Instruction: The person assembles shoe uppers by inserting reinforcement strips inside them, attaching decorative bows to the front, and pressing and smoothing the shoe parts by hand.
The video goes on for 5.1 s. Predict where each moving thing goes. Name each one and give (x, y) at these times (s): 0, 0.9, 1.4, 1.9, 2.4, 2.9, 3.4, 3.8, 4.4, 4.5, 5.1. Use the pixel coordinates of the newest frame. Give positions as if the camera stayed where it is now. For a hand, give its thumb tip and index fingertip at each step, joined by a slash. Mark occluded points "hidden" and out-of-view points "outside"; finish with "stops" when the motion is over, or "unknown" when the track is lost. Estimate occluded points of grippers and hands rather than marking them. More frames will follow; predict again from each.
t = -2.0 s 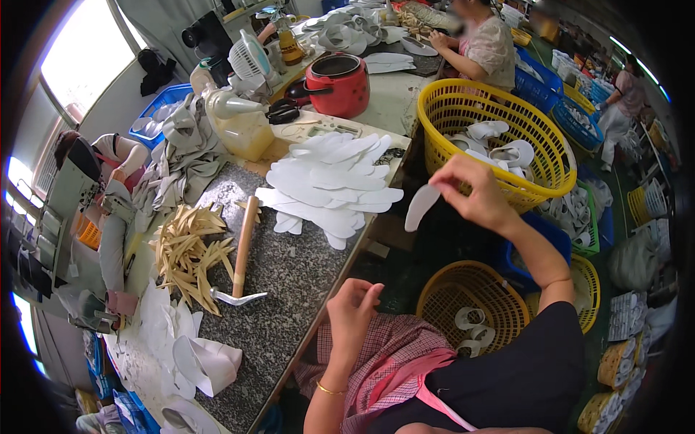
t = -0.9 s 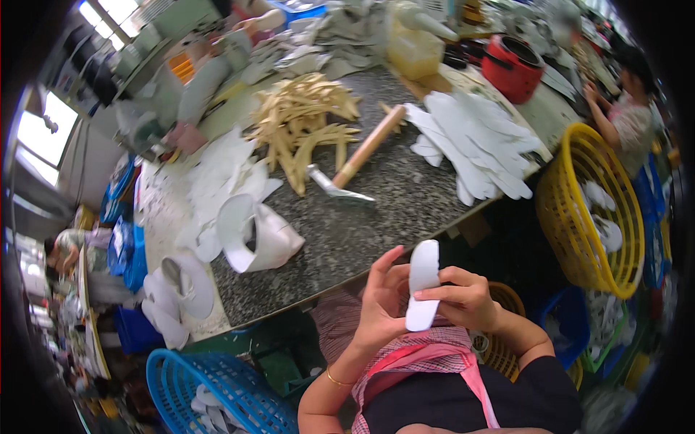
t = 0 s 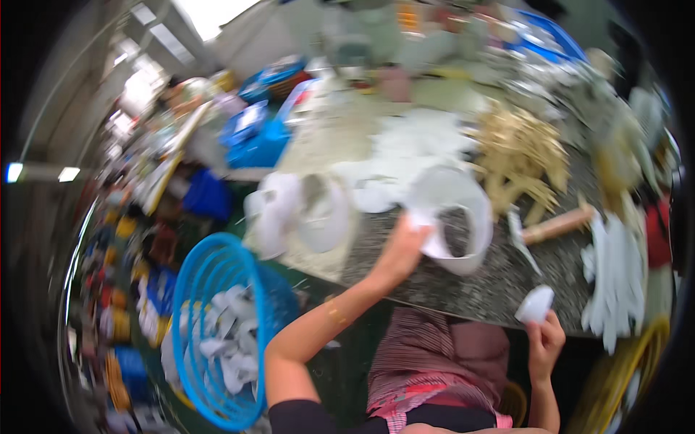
white reinforcement strip: (535, 304) (537, 295) (526, 298) (485, 294) (495, 287) (461, 296) (458, 301) (453, 297) (456, 292) stops
white shoe upper with beaded decoration: (450, 219) (448, 276) (445, 251) (448, 269) (439, 275) (428, 290) (430, 287) (433, 287) (440, 275) (437, 274) (434, 277)
left hand: (422, 229)/(424, 219) (440, 302)/(453, 290) (418, 288)/(442, 285) (435, 296)/(457, 271) (434, 304)/(458, 275) (439, 309)/(453, 276) (437, 302)/(454, 275) (441, 300)/(459, 273) (436, 293)/(452, 276) (435, 290)/(452, 274) (429, 290)/(439, 283)
right hand: (529, 322)/(527, 324) (513, 320)/(520, 303) (516, 323)/(517, 302) (487, 311)/(480, 293) (499, 300)/(491, 282) (472, 307)/(464, 297) (475, 308)/(471, 303) (470, 316)/(471, 308) (468, 312)/(476, 282) (466, 308)/(473, 281) (466, 310)/(466, 272)

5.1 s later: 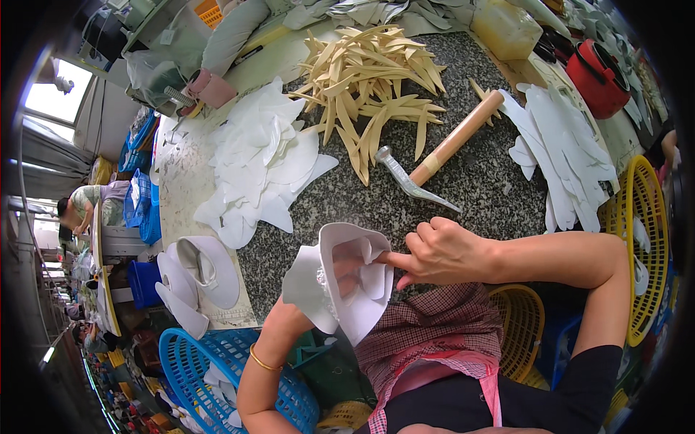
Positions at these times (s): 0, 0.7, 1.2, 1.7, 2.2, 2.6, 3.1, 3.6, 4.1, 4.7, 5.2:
white reinforcement strip: (374, 276) (374, 272) (373, 277) (371, 265) (374, 274) (376, 280) (379, 289) (385, 268) hidden hidden hidden
white shoe upper with beaded decoration: (337, 282) (335, 271) (339, 272) (345, 292) (355, 305) (353, 307) (338, 287) (354, 267) (358, 255) (359, 244) (363, 245)
left hand: (347, 287)/(353, 276) (355, 288)/(366, 271) (360, 281)/(368, 252) (360, 299)/(358, 274) (361, 306)/(361, 282) (347, 298)/(353, 279) (353, 316)/(360, 299) (367, 303)/(390, 270) (367, 298)/(384, 277) (359, 296)/(377, 279) (361, 296)/(378, 282)
right hand: (400, 286)/(376, 248) (401, 275)/(362, 246) (398, 280)/(376, 267) (396, 275)/(392, 268) (401, 293)/(393, 281) (401, 317)/(384, 292) (419, 285)/(410, 274) (390, 269)/(404, 257) (393, 266)/(393, 257) (398, 257)/(399, 243) (385, 245)/(393, 223)

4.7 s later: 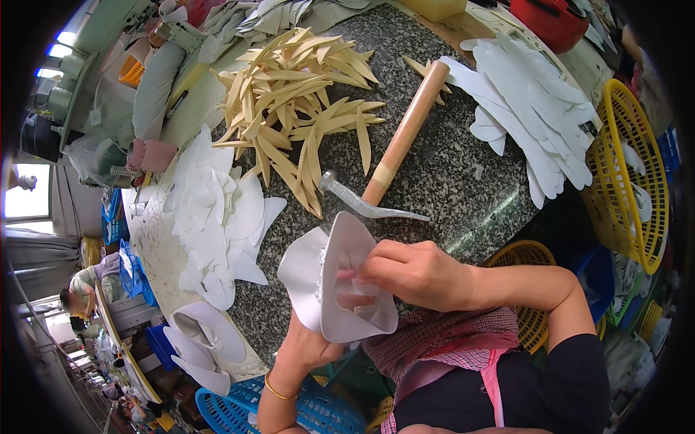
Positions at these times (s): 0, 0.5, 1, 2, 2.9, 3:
white shoe upper with beaded decoration: (335, 279) (339, 278) (341, 276) (350, 266) (285, 281) (282, 279)
left hand: (352, 327)/(366, 304) (354, 326)/(368, 306) (351, 326)/(368, 306) (374, 318)/(363, 284) (358, 337)/(296, 288) (351, 337)/(284, 294)
right hand: (377, 283)/(374, 271) (360, 276)/(362, 251) (372, 256)/(375, 246) (412, 287)/(389, 285) (382, 292)/(382, 284) (379, 282)/(376, 276)

